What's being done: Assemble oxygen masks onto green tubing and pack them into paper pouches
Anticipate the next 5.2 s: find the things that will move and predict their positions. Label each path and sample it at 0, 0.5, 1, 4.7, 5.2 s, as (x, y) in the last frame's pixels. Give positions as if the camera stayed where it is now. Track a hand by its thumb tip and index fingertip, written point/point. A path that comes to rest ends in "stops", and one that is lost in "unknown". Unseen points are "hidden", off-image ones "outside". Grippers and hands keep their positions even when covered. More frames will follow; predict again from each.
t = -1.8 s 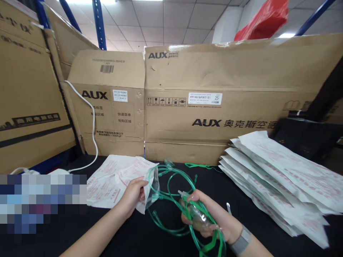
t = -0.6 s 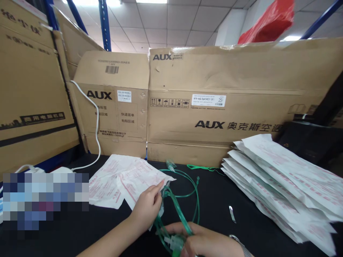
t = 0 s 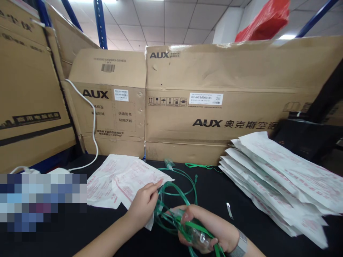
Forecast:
assembled oxygen mask with green tubing: (185, 221) (169, 223) (176, 222) hidden hidden
white paper pouch with red print: (140, 184) (136, 185) (143, 178) (173, 203) (176, 202)
left hand: (157, 189)/(164, 180) (156, 183)/(156, 172) (156, 184)/(158, 173) (152, 179)/(159, 183) (154, 184)/(157, 183)
right hand: (184, 217)/(167, 218) (178, 253)/(163, 228) (182, 238)/(171, 232) unknown

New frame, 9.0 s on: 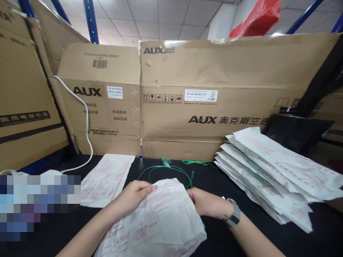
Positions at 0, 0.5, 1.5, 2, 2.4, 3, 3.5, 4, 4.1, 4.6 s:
assembled oxygen mask with green tubing: hidden hidden hidden hidden (185, 167) (174, 167) hidden hidden hidden hidden
white paper pouch with red print: (155, 221) (153, 218) (164, 226) (156, 207) (172, 189) (166, 190) (158, 188) (150, 183) (150, 184) (161, 170)
left hand: (156, 185)/(143, 194) (153, 184)/(143, 194) (160, 193)/(149, 203) (146, 171)/(147, 181) (143, 181)/(146, 186) (149, 184)/(148, 182) (147, 172)/(150, 166) (128, 158)/(135, 155) (125, 158)/(131, 153) (129, 163)/(136, 157)
right hand: (184, 223)/(176, 215) (191, 196)/(191, 197) (175, 215)/(164, 206) (205, 163)/(194, 162) (193, 194)/(175, 178) (176, 209)/(169, 192) (175, 194)/(166, 192) (173, 196)/(168, 200) (174, 192)/(171, 200) (183, 179)/(176, 167)

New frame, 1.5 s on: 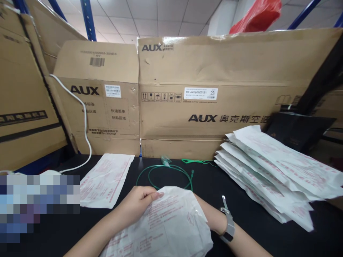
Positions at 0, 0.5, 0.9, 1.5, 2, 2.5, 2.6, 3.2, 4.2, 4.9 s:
assembled oxygen mask with green tubing: hidden hidden (185, 166) (173, 167) hidden hidden hidden hidden hidden hidden
white paper pouch with red print: (163, 227) (156, 208) (171, 189) (165, 190) (157, 188) (149, 183) (149, 183) (160, 170) (284, 151) (275, 148)
left hand: (160, 192)/(149, 203) (145, 171)/(146, 180) (141, 181)/(145, 186) (148, 184)/(147, 182) (146, 172)/(149, 165) (126, 158)/(134, 154) (124, 157)/(130, 153) (127, 162)/(135, 156) (145, 174)/(152, 172) (144, 174)/(151, 174)
right hand: (174, 216)/(163, 206) (205, 162)/(194, 161) (193, 194)/(174, 177) (176, 209)/(168, 192) (174, 194)/(166, 192) (172, 196)/(167, 200) (173, 191)/(170, 200) (182, 179)/(175, 167) (331, 159)/outside (271, 158)/(268, 139)

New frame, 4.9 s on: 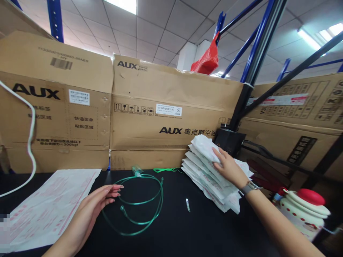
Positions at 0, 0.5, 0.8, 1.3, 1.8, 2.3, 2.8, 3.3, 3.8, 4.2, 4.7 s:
coiled green tubing: (136, 204) (136, 204) (136, 204) (136, 204) (136, 202) (132, 201) (140, 206) (139, 206) (138, 206) (138, 207) (141, 208)
clear green oxygen mask: (137, 172) (137, 172) (137, 172) (137, 172) (137, 172) (137, 172) (137, 172) (137, 172) (137, 172) (137, 172) (132, 176)
green elastic strap: (166, 170) (166, 170) (166, 170) (166, 170) (166, 170) (166, 170) (166, 170) (158, 170) (158, 171) (140, 193) (132, 197)
left hand: (111, 188)/(119, 187) (109, 187)/(117, 186) (105, 183)/(112, 183) (107, 184)/(113, 185) (126, 229)/(132, 201) (118, 227)/(124, 222) (128, 232)/(128, 223) (132, 238)/(128, 225) (132, 236)/(129, 225) (132, 230)/(128, 225) (122, 199)/(119, 175)
right hand: (215, 162)/(213, 148) (201, 157)/(204, 150) (200, 162)/(203, 155) (206, 158)/(208, 147) (158, 188)/(157, 179) (157, 192)/(153, 188) (163, 178)/(160, 175) (161, 174)/(161, 170) (161, 170)/(161, 167) (143, 168)/(144, 165) (135, 173)/(137, 174)

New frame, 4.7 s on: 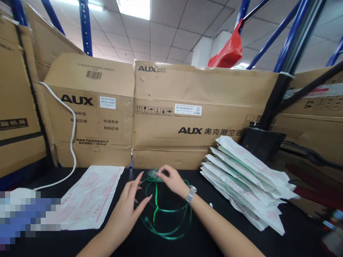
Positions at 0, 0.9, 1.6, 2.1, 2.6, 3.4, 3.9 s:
clear green oxygen mask: (154, 176) (149, 192) (144, 195) (147, 189) (153, 195) (154, 197) (156, 197)
green elastic strap: (156, 196) (164, 180) stops
small metal nose clip strip: (211, 206) (211, 207) (167, 191) (166, 200) (162, 203) (157, 210) (157, 208)
left hand: (147, 197)/(143, 174) (149, 195)/(146, 197) (146, 192)/(143, 197) (148, 192)/(147, 198) (154, 197)/(152, 207) (155, 201)/(153, 207) (153, 197)/(154, 205)
right hand: (157, 173)/(158, 174) (206, 207)/(212, 205) (167, 186)/(169, 191) (168, 193)/(169, 199) (168, 198)/(170, 203) (162, 210)/(163, 203) (161, 211)/(164, 215)

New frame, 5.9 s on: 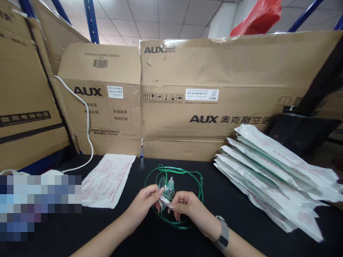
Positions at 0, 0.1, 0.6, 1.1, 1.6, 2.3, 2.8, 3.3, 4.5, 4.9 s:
small metal nose clip strip: (166, 201) (166, 201) (165, 199) (167, 200) (167, 199) (169, 198) (168, 197) (168, 199) (167, 194) (167, 194)
left hand: (165, 189)/(162, 202) (165, 189)/(162, 202) (165, 193)/(161, 197) (163, 192)/(161, 197) (164, 189)/(158, 198) (167, 191)/(158, 201) (164, 189)/(157, 200) (166, 189)/(155, 198) (164, 187)/(155, 201) (164, 187)/(156, 201)
right hand: (169, 204)/(172, 209) (169, 204)/(172, 209) (170, 202)/(166, 196) (174, 197)/(173, 190) (179, 188)/(176, 197) (173, 194)/(174, 204) (177, 191)/(170, 203) (174, 189)/(170, 203) stops

